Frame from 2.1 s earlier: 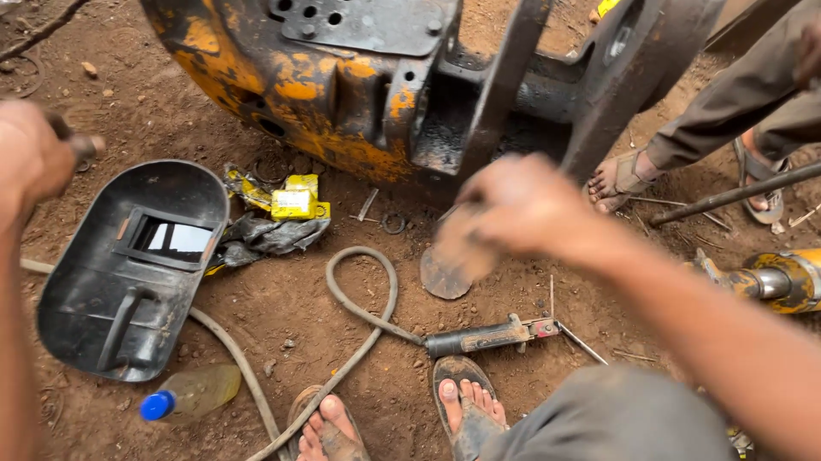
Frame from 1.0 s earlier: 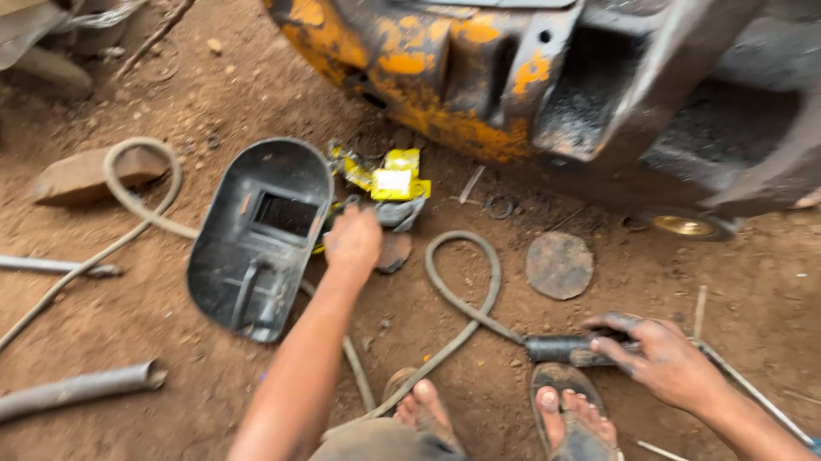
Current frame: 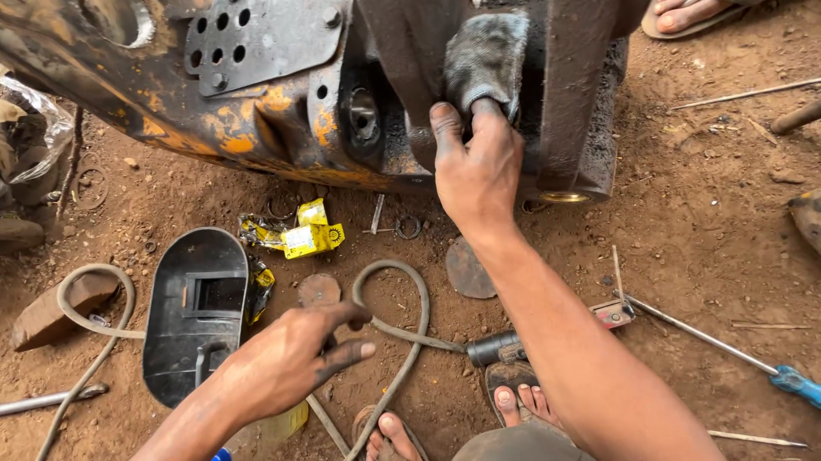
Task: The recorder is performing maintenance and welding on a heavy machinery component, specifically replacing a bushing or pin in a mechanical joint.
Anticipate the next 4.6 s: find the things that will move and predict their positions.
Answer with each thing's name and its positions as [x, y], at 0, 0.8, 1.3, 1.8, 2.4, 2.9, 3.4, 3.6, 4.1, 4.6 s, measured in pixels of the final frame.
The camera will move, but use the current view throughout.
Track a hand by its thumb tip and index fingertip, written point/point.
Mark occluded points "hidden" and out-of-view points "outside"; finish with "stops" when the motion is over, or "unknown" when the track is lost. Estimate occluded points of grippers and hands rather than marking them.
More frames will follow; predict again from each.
dirty blue-grey rag: [486, 67] [456, 103] [459, 79] [449, 114] [430, 135] [458, 220] [537, 222] [517, 197] [492, 171] [513, 79]
left hand: [375, 346]/[366, 313] [359, 352]/[352, 316] [345, 358]/[348, 319] [347, 372]/[349, 326] [346, 374]/[339, 328] [334, 338]/[329, 311] [378, 218]/[375, 165] [388, 214]/[385, 149] [387, 267]/[392, 247] [398, 319]/[398, 304]
right hand: [439, 107]/[450, 134] [424, 163]/[437, 112] [423, 121]/[432, 113] [444, 182]/[425, 171] [444, 146]/[441, 136] [442, 226]/[423, 189] [499, 228]/[503, 203] [472, 208]/[485, 181] [432, 180]/[428, 132] [474, 142]/[449, 76]

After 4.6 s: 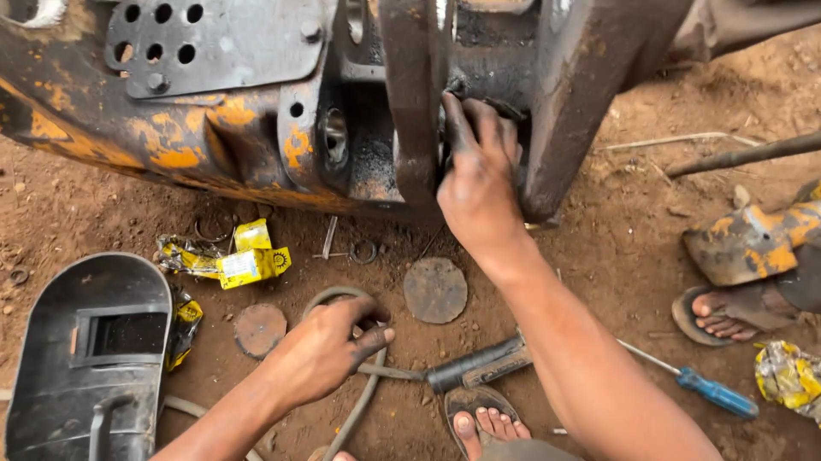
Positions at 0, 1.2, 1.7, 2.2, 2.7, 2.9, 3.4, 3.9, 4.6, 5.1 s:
dirty blue-grey rag: [485, 109] [369, 323] stops
long steel rod: [747, 155] [751, 139] [694, 121] [658, 109] [615, 147] [589, 154] [586, 158] [608, 150] [590, 169] [639, 166]
left hand: [390, 335]/[383, 321] [290, 325]/[272, 305] [293, 337]/[278, 312] [330, 251]/[303, 240] [310, 343]/[277, 340] [299, 343]/[268, 329] [266, 350]/[235, 332] [252, 354]/[222, 330] [252, 347]/[213, 328] [225, 460]/[219, 429]
right hand: [467, 162]/[449, 100] outside/[807, 179] unknown

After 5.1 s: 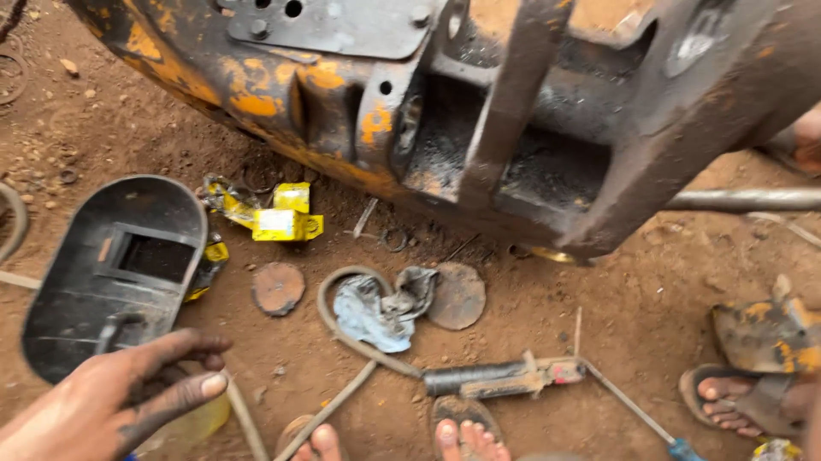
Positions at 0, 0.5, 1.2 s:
long steel rod: [690, 228] [758, 245] [758, 245]
left hand: [209, 382]/[208, 351] [109, 327]/[116, 320] [135, 304]/[116, 305]

